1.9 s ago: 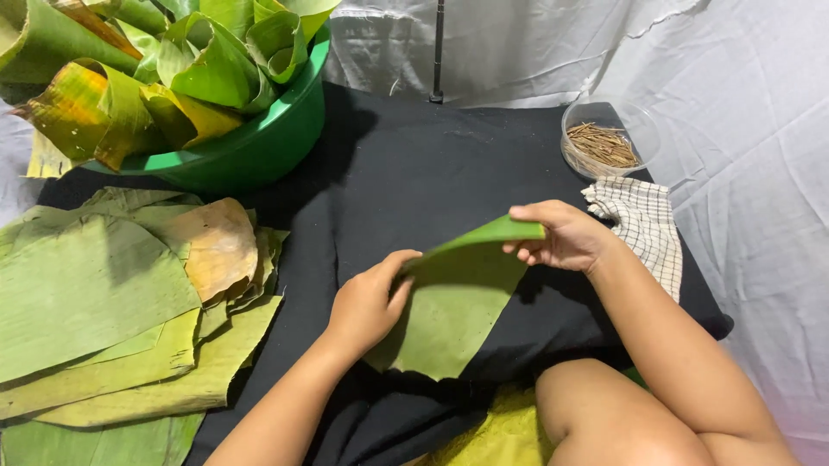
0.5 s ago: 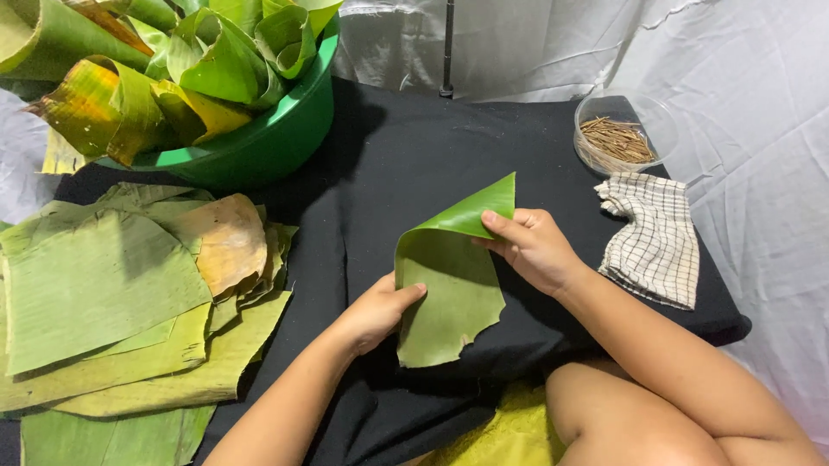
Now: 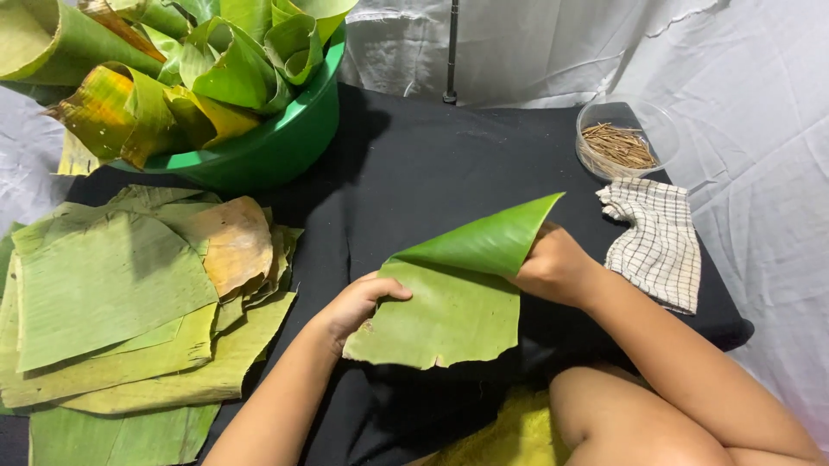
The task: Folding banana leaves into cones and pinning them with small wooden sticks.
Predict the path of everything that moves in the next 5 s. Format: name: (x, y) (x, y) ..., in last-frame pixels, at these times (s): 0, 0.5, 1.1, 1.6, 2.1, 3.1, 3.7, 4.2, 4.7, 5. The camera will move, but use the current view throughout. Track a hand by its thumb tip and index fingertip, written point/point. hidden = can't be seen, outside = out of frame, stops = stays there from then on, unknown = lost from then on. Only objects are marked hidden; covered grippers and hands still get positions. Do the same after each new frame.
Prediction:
green banana leaf piece: (456, 282) (460, 255) (461, 287) (452, 291) (494, 220) (453, 286) (418, 243) (418, 234) (447, 242) (473, 278)
left hand: (401, 295)/(407, 281) (356, 282)/(431, 229) (458, 340)/(455, 277) (450, 286)/(465, 310) (390, 244)/(395, 230) (363, 232)/(388, 227) (405, 268)/(394, 242) (393, 256)/(396, 244) (334, 231)/(361, 223) (399, 261)/(364, 246)
right hand: (495, 261)/(491, 257) (478, 290)/(478, 292) (477, 303)/(463, 309) (485, 330)/(459, 269) (510, 238)/(516, 201) (505, 304)/(502, 310) (497, 320)/(473, 251) (492, 284)/(465, 277) (541, 238)/(527, 264) (550, 242)/(548, 275)

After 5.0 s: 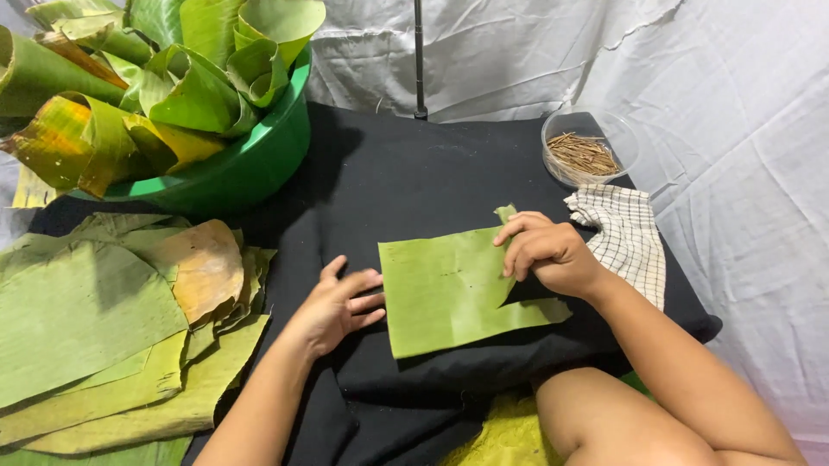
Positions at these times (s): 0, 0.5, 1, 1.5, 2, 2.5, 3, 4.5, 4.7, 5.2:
green banana leaf piece: (451, 290) (456, 293) (432, 273) (423, 253) (466, 262) (459, 276) (437, 291) (446, 276) (448, 273) (442, 271)
left hand: (376, 277)/(341, 262) (364, 283)/(370, 282) (336, 270)/(328, 266) (341, 269)/(333, 260) (386, 289)/(396, 266) (428, 346)/(416, 255) (398, 277)/(440, 285) (400, 297)/(437, 299) (400, 296)/(437, 296) (397, 296)/(434, 289)
right hand: (524, 250)/(523, 283) (570, 198)/(561, 194) (565, 178)/(571, 197) (494, 222)/(490, 204) (469, 276)/(478, 261) (465, 319)/(472, 318) (468, 275)/(449, 279) (515, 281)/(502, 278) (510, 243)/(502, 254) (491, 243)/(482, 221)

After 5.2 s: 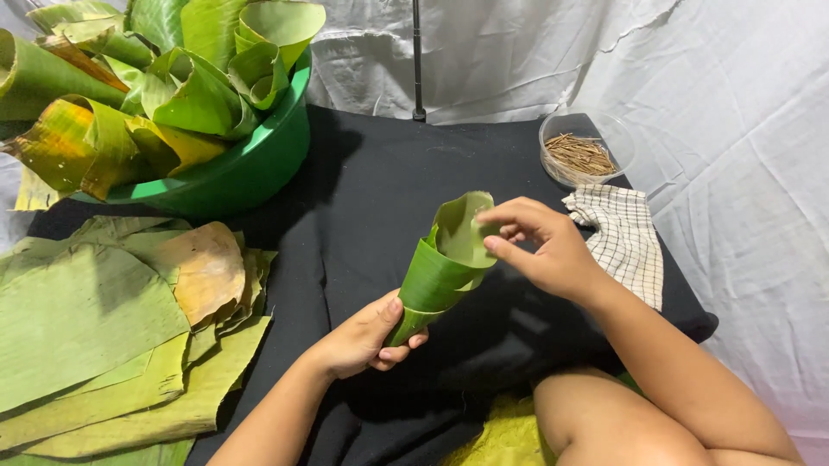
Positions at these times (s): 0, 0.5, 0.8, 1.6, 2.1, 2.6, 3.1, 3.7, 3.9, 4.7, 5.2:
green banana leaf piece: (440, 269) (445, 269) (438, 267) (438, 277) (447, 278) (453, 288) (455, 287) (467, 277) (471, 278) (453, 291) (444, 289)
left hand: (396, 295)/(433, 288) (397, 294)/(435, 291) (391, 288)/(429, 285) (407, 283)/(437, 291) (428, 320)/(439, 293) (437, 328)/(435, 289) (423, 307)/(452, 306) (422, 308)/(451, 321) (422, 305)/(450, 322) (429, 308)/(449, 290) (431, 298)/(440, 279)
right hand: (489, 241)/(479, 219) (483, 234)/(472, 228) (489, 242)/(481, 228) (456, 311)/(448, 268) (460, 276)/(455, 271) (454, 263)/(457, 280) (458, 245)/(471, 275) (493, 227)/(485, 257) (510, 234)/(499, 258) (479, 260)/(465, 290) (447, 327)/(443, 310)

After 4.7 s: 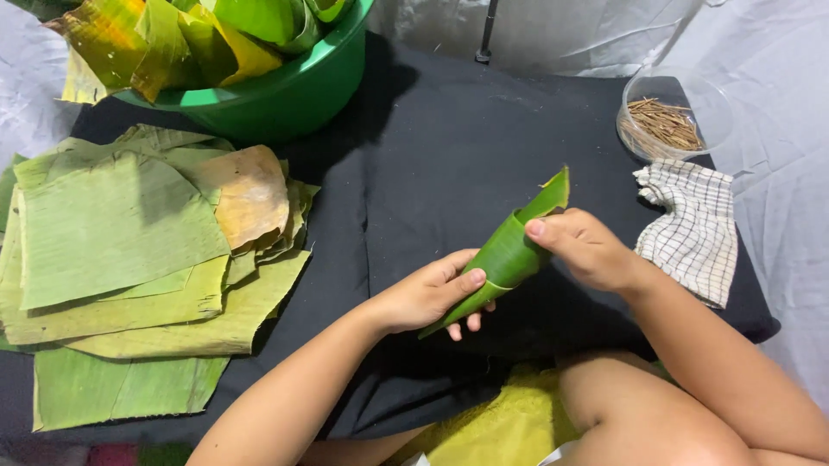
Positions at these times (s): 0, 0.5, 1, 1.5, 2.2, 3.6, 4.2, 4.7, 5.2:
green banana leaf piece: (505, 256) (498, 252) (496, 258) (509, 243) (572, 106) (590, 95) (590, 97) (595, 89) (601, 92)
small wooden stick: hidden hidden hidden hidden hidden hidden (652, 131) (632, 128) (633, 132)
left hand: (479, 269)/(498, 255) (486, 259)/(491, 242) (479, 273)/(494, 252) (470, 270)/(488, 265) (531, 147)/(556, 157) (601, 141)/(584, 131) (599, 142)/(588, 135) (608, 141)/(595, 128) (609, 144)/(601, 129)
right hand: (541, 227)/(518, 257) (494, 291)/(492, 274) (486, 299)/(486, 281) (527, 255)/(522, 238) (712, 182)/(707, 173) (643, 162)/(638, 157) (660, 133)/(655, 126) (641, 124)/(646, 117) (645, 126)/(647, 122)

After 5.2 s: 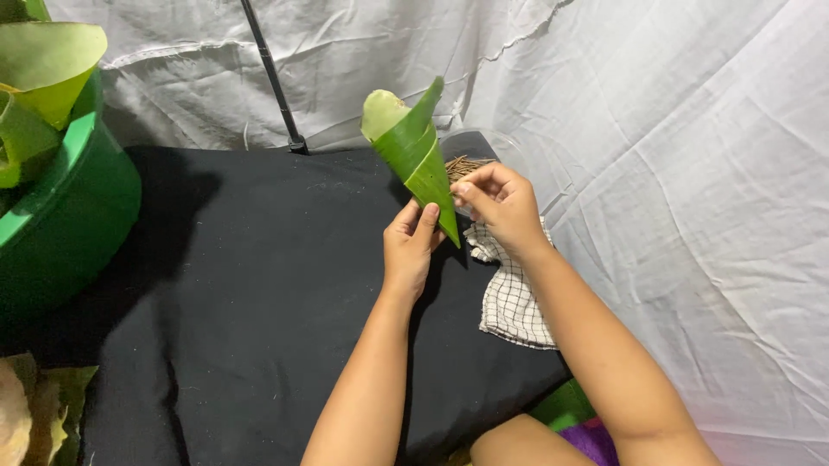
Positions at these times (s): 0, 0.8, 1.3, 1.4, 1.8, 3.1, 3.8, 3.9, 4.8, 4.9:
green banana leaf piece: (413, 155) (397, 160) (397, 159) (397, 156) (403, 153) (418, 152) stops
small wooden stick: hidden hidden (470, 181) (461, 174) (442, 189) (449, 194) (449, 199) (447, 201) (442, 201) (438, 203)
left hand: (435, 207)/(426, 189) (422, 206)/(414, 195) (423, 204)/(414, 192) (423, 203)/(415, 190) (427, 205)/(418, 191) (434, 205)/(430, 196) (439, 210)/(439, 200) (439, 211)/(438, 200) (438, 216)/(435, 198) (449, 218)/(440, 196)
right hand: (460, 185)/(462, 180) (476, 197)/(479, 193) (476, 181)/(472, 176) (470, 177)/(466, 168) (446, 187)/(446, 177) (455, 190)/(453, 188) (453, 198)/(454, 193) (453, 201)/(454, 194) (449, 208)/(451, 195) (446, 211)/(445, 197)

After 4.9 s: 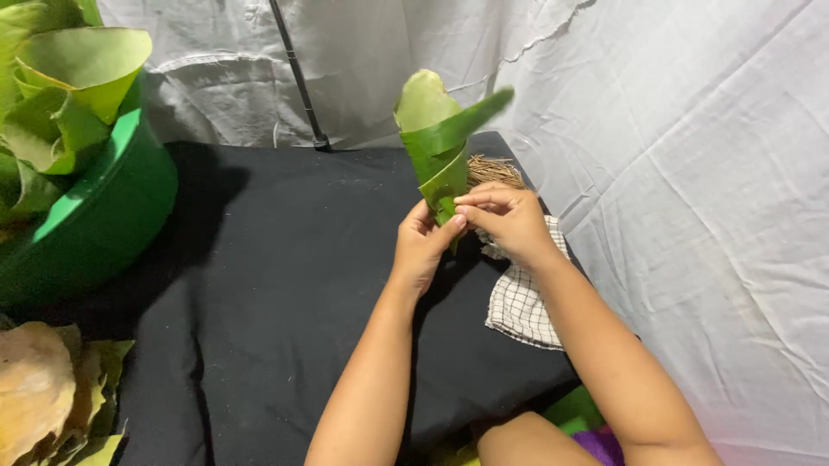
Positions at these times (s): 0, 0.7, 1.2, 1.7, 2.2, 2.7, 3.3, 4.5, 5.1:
green banana leaf piece: (438, 150) (475, 163) (492, 169) (499, 188) (502, 206) (416, 177) outside outside outside
long yellow-green banana leaf piece: (98, 452) (98, 452) (98, 452) (98, 452) (98, 452) (98, 452) (98, 452) (98, 452) (87, 325)
left hand: (463, 218)/(454, 197) (475, 215)/(468, 210) (484, 236)/(456, 200) (483, 244)/(459, 208) (454, 216)/(449, 209) (416, 229)/(338, 165) outside outside outside
right hand: (460, 211)/(459, 197) (478, 196)/(494, 153) (559, 150)/(550, 128) (553, 161)/(587, 122) (522, 205)/(534, 151) (451, 168)/(443, 160) outside outside (5, 357)/(20, 366)

